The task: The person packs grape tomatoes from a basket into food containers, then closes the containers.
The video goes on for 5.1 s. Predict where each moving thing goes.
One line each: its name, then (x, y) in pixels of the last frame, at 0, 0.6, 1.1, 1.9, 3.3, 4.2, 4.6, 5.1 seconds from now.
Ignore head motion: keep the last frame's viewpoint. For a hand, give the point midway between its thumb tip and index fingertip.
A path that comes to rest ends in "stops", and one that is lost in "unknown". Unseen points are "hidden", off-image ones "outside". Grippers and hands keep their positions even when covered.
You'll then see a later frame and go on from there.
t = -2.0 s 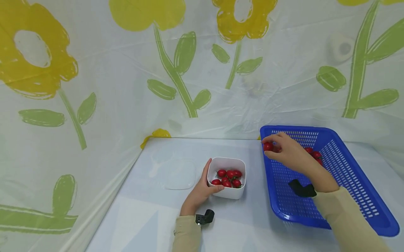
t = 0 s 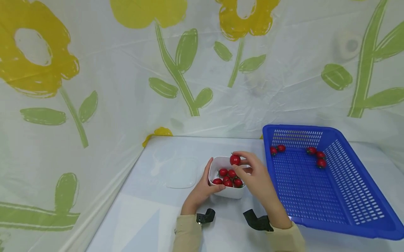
red grape tomato: (235, 160) (226, 167) (224, 169) (217, 171) stops
right hand: (232, 160) (222, 167) (221, 170) (222, 170) (244, 159) (265, 155) (280, 156) (297, 157)

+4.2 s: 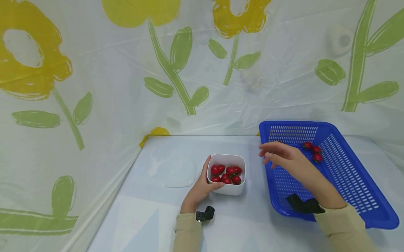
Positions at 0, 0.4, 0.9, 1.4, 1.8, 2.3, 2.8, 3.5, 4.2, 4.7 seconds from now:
red grape tomato: (318, 157) (318, 157) (318, 157) (318, 157) (318, 157) (313, 158) (309, 160) (301, 147) (292, 148) (285, 154)
right hand: (263, 152) (277, 152) (294, 153) (309, 156) (315, 156) (309, 161) (306, 164) (297, 147) (290, 147) (281, 153)

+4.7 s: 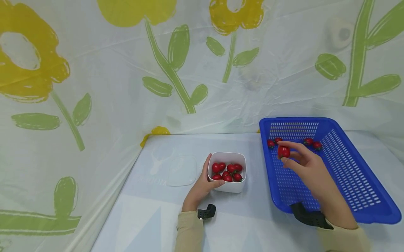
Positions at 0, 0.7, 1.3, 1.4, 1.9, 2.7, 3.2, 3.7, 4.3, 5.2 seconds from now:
red grape tomato: (283, 151) (275, 155) (243, 163) (237, 165) (228, 170) (226, 173) (225, 174) (227, 177) stops
right hand: (281, 150) (273, 152) (240, 163) (235, 165) (224, 172) (224, 173) (225, 173) (228, 172) (230, 168) (249, 138)

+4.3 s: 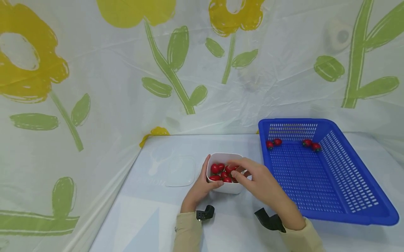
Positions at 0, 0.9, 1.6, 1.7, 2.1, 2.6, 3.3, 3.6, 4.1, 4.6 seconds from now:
red grape tomato: (270, 145) (270, 145) (270, 145) (270, 145) (269, 145) (270, 149) (277, 157) (281, 154) (283, 149) (280, 151)
right hand: (229, 169) (248, 139) (269, 139) (270, 142) (269, 147) (269, 152) (275, 159) (278, 157) (278, 152) (275, 153)

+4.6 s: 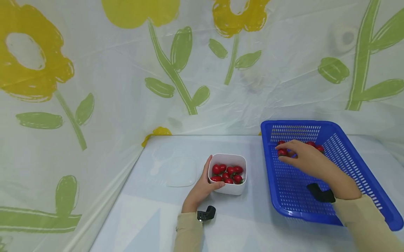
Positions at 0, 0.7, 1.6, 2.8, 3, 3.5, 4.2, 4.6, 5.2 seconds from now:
red grape tomato: (282, 153) (280, 161) (253, 162) (238, 172) (237, 174) (237, 177) stops
right hand: (277, 155) (273, 161) (249, 163) (235, 173) (235, 175) (231, 176) (232, 177) (244, 169) (257, 151)

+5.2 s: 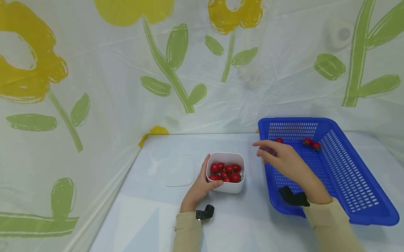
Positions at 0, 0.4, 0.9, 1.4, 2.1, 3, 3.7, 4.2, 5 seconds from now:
red grape tomato: (279, 141) (279, 141) (279, 141) (279, 141) (278, 141) (276, 146) (276, 145) (277, 141) (271, 148)
right hand: (254, 149) (258, 145) (271, 141) (278, 143) (279, 140) (275, 149) (274, 150) (275, 146) (268, 150)

